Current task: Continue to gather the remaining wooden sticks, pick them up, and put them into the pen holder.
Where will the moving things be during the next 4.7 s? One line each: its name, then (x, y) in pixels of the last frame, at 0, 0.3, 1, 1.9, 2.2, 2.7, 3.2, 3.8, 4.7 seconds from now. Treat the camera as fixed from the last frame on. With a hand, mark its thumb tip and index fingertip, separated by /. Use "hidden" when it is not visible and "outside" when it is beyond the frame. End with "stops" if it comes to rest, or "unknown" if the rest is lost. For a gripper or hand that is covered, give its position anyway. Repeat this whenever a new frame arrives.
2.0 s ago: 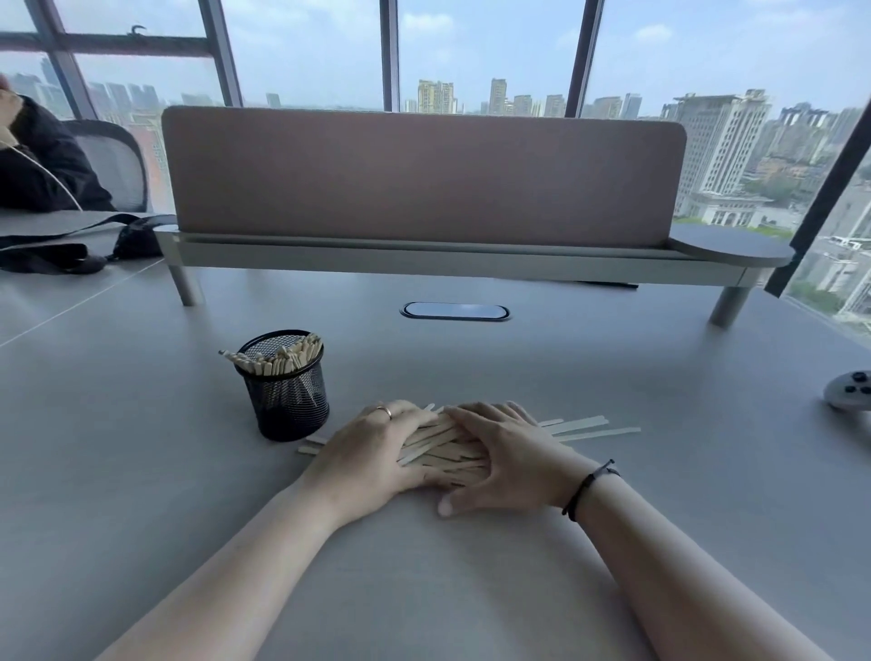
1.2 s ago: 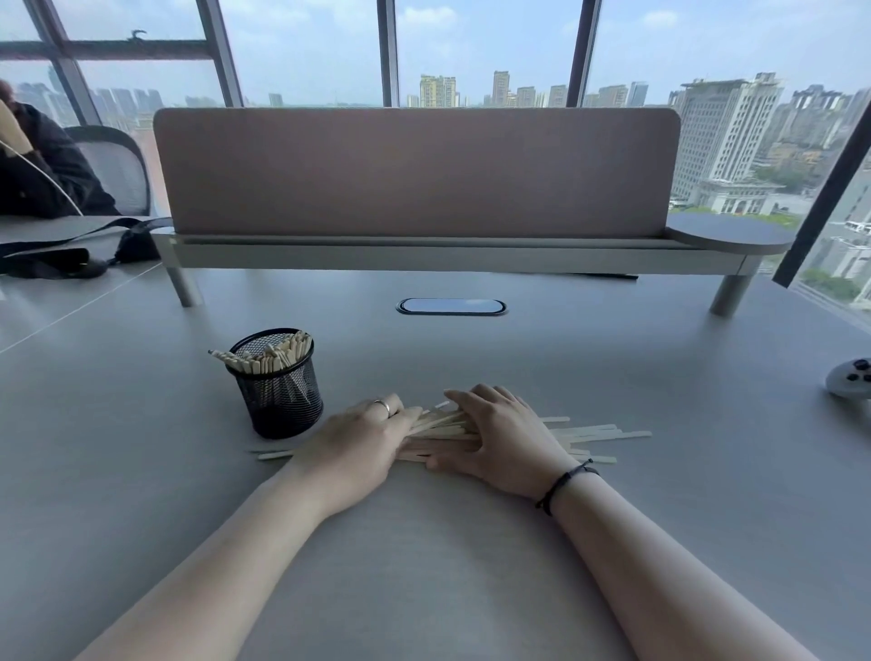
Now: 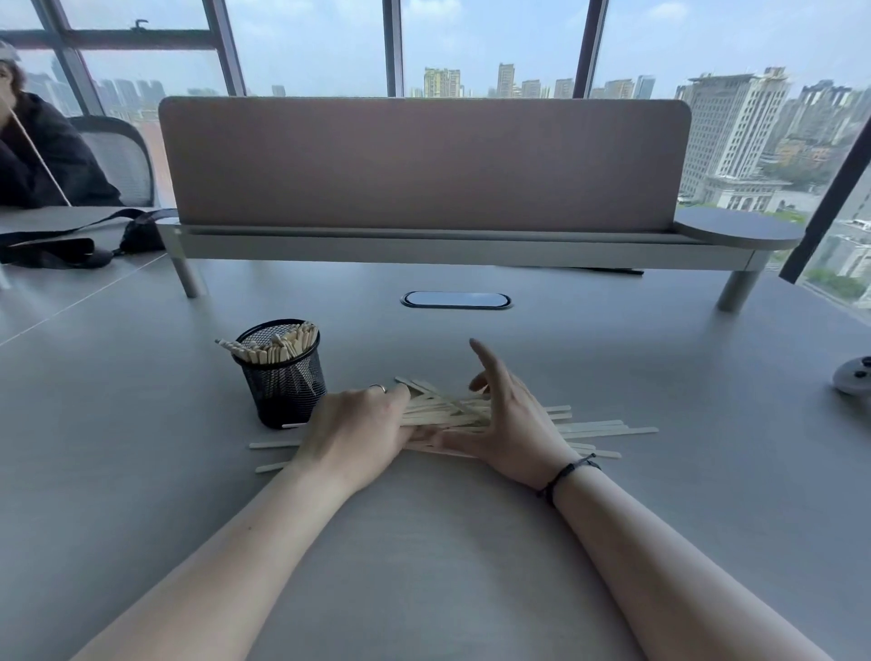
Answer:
bundle of wooden sticks: (388, 413) (371, 354) (376, 401) (354, 414) (340, 412) (327, 407) (331, 410) (334, 410) (343, 409)
bundle of wooden sticks: (460, 420) (450, 430) (457, 430) (461, 429) (459, 422) (460, 417) (475, 397) (412, 330) (434, 414)
left hand: (421, 422)/(394, 410) (396, 354)/(353, 392) (410, 370)/(385, 419) (383, 360)/(351, 416) (358, 350)/(348, 407) (344, 345)/(326, 405) (365, 354)/(355, 382) (350, 349)/(344, 412) (374, 362)/(365, 408)
right hand: (434, 440)/(471, 339) (427, 460)/(458, 357) (411, 454)/(436, 410) (403, 442)/(449, 425) (406, 433)/(456, 418) (447, 419)/(459, 411) (416, 398)/(452, 402) (366, 313)/(410, 359) (388, 362)/(415, 406)

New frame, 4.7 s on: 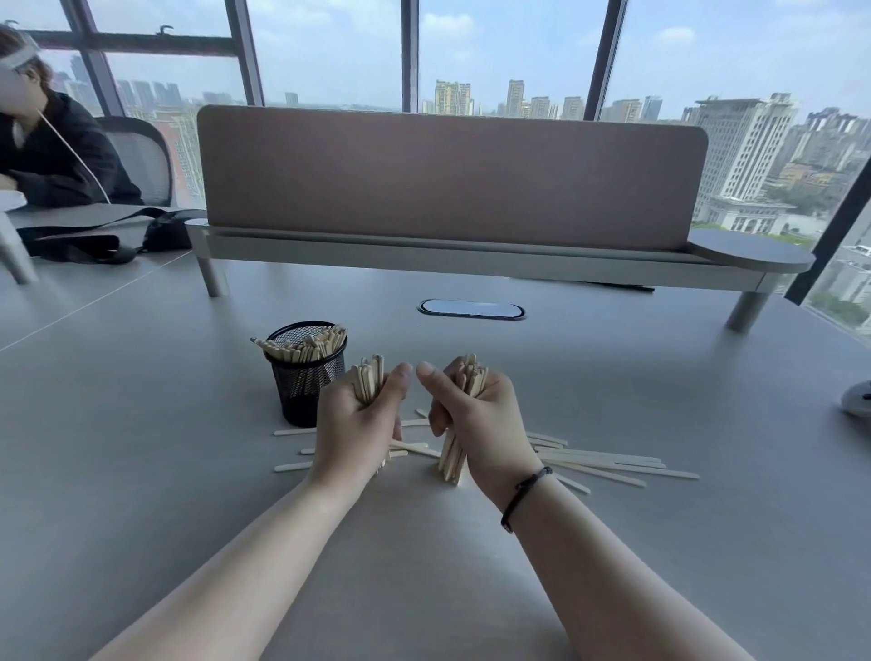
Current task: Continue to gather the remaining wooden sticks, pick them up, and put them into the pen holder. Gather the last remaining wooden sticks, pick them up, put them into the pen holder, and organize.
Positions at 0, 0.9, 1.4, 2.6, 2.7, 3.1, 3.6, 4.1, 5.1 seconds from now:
bundle of wooden sticks: (373, 409) (275, 273) (279, 321) hidden hidden hidden hidden hidden hidden
bundle of wooden sticks: (461, 417) (371, 300) (312, 304) hidden hidden hidden hidden hidden hidden
small bundle of wooden sticks: hidden hidden hidden (402, 443) (419, 439) (468, 443) (469, 440) (457, 438) (456, 438)
small bundle of wooden sticks: hidden hidden hidden (509, 441) (519, 440) (496, 442) (496, 439) (470, 442) (465, 442)
left hand: (405, 364)/(392, 409) (271, 174)/(237, 246) (289, 248)/(296, 279) (439, 472)/(403, 396) (449, 463)/(411, 393) (495, 456)/(482, 413) (499, 466)/(463, 410) (485, 465)/(455, 392) (477, 453)/(473, 411)
right hand: (419, 365)/(443, 408) (341, 201)/(393, 249) (285, 229)/(299, 258) (502, 448)/(521, 403) (519, 438)/(537, 409) (484, 404)/(488, 403) (541, 374)/(538, 384) (480, 392)/(490, 386) (465, 420)/(471, 423)

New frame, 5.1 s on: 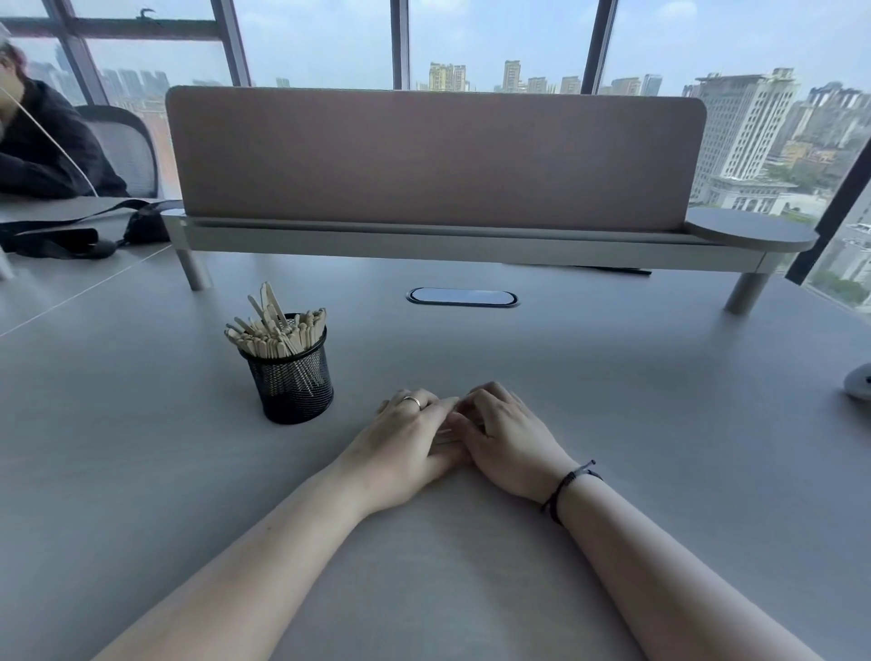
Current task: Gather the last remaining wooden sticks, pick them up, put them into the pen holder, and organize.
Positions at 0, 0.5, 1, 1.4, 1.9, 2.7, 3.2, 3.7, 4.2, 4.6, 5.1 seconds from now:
small bundle of wooden sticks: (442, 432) (438, 430) (447, 429) (448, 432) (444, 432) (406, 386) (342, 388) (328, 395) stops
small bundle of wooden sticks: (452, 436) (452, 435) (460, 434) (462, 442) (466, 437) (443, 459) (415, 460) (422, 471) (426, 475) (426, 479) (438, 460)
left hand: (463, 448)/(461, 403) (455, 454)/(427, 391) (467, 452)/(452, 406) (456, 446)/(461, 423) (469, 438)/(460, 431) (426, 387)/(414, 384) (359, 339)/(341, 391) (330, 331)/(334, 398) (336, 333)/(336, 396) (330, 330)/(333, 395) (323, 327)/(328, 393)
right hand: (452, 413)/(459, 416) (488, 381)/(477, 377) (494, 359)/(469, 371) (466, 372)/(463, 404) (474, 376)/(453, 392) (461, 390)/(453, 387) (411, 463)/(423, 458) (404, 458)/(412, 448) (397, 477)/(409, 450) (406, 478)/(409, 458) (410, 440)/(420, 452)

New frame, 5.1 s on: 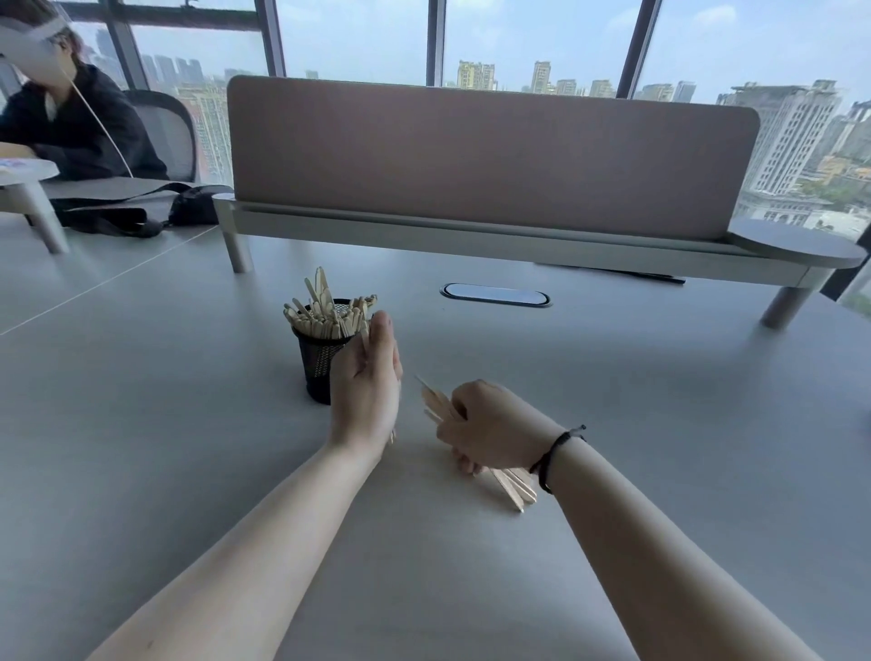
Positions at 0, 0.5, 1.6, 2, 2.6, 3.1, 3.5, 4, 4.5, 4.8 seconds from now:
black mesh pen holder: (323, 357) (323, 357) (323, 357) (323, 357) (323, 357) (323, 357) (323, 357) (323, 357) (351, 353) (383, 353)
small bundle of wooden sticks: (377, 376) (404, 393) (289, 245) (309, 291) hidden hidden hidden hidden hidden hidden
small bundle of wooden sticks: (479, 447) (505, 374) (354, 222) (343, 289) hidden hidden hidden hidden hidden hidden
left hand: (381, 312)/(381, 375) (436, 326)/(412, 385) (251, 141)/(245, 189) (303, 215)/(322, 253) (323, 262)/(354, 286) (301, 234)/(312, 311) (355, 301)/(371, 316) (388, 339)/(367, 300) (359, 390)/(348, 334) (369, 407)/(342, 338)
right hand: (451, 427)/(461, 438) (467, 324)/(509, 371) (376, 140)/(393, 185) (343, 234)/(329, 259) (349, 264)/(343, 287) (302, 292)/(327, 294) (311, 269)/(330, 307) (400, 299)/(396, 287) (345, 404)/(387, 348) (370, 407)/(403, 340)

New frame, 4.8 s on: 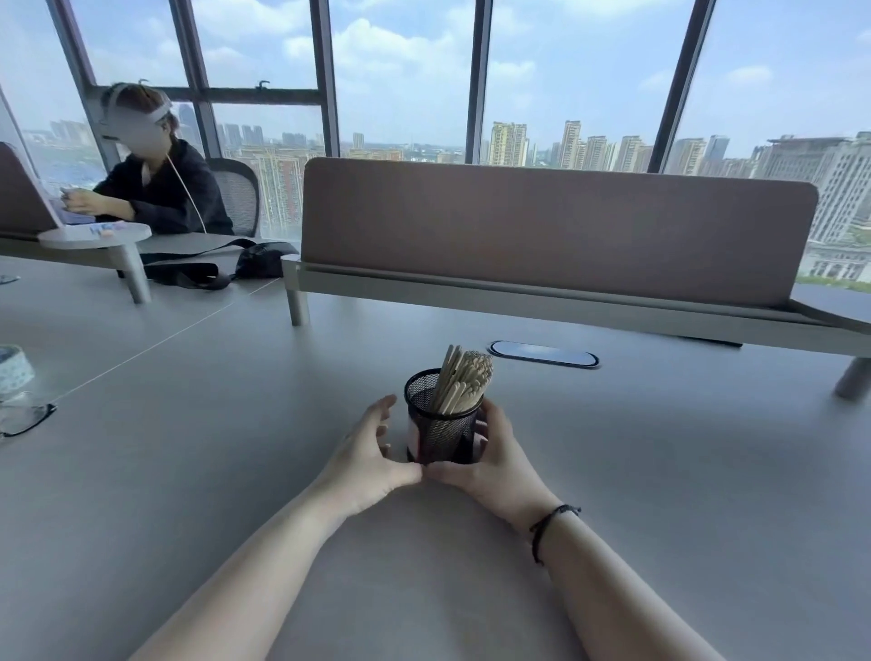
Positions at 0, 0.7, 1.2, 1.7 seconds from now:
black mesh pen holder: (444, 420) (458, 427) (459, 356) (457, 332)
left hand: (427, 473)/(399, 398) (480, 467)/(444, 421) (452, 379)/(437, 367) (447, 359)/(439, 348)
right hand: (428, 473)/(459, 403) (457, 458)/(478, 399) (436, 369)/(465, 353) (441, 348)/(463, 330)

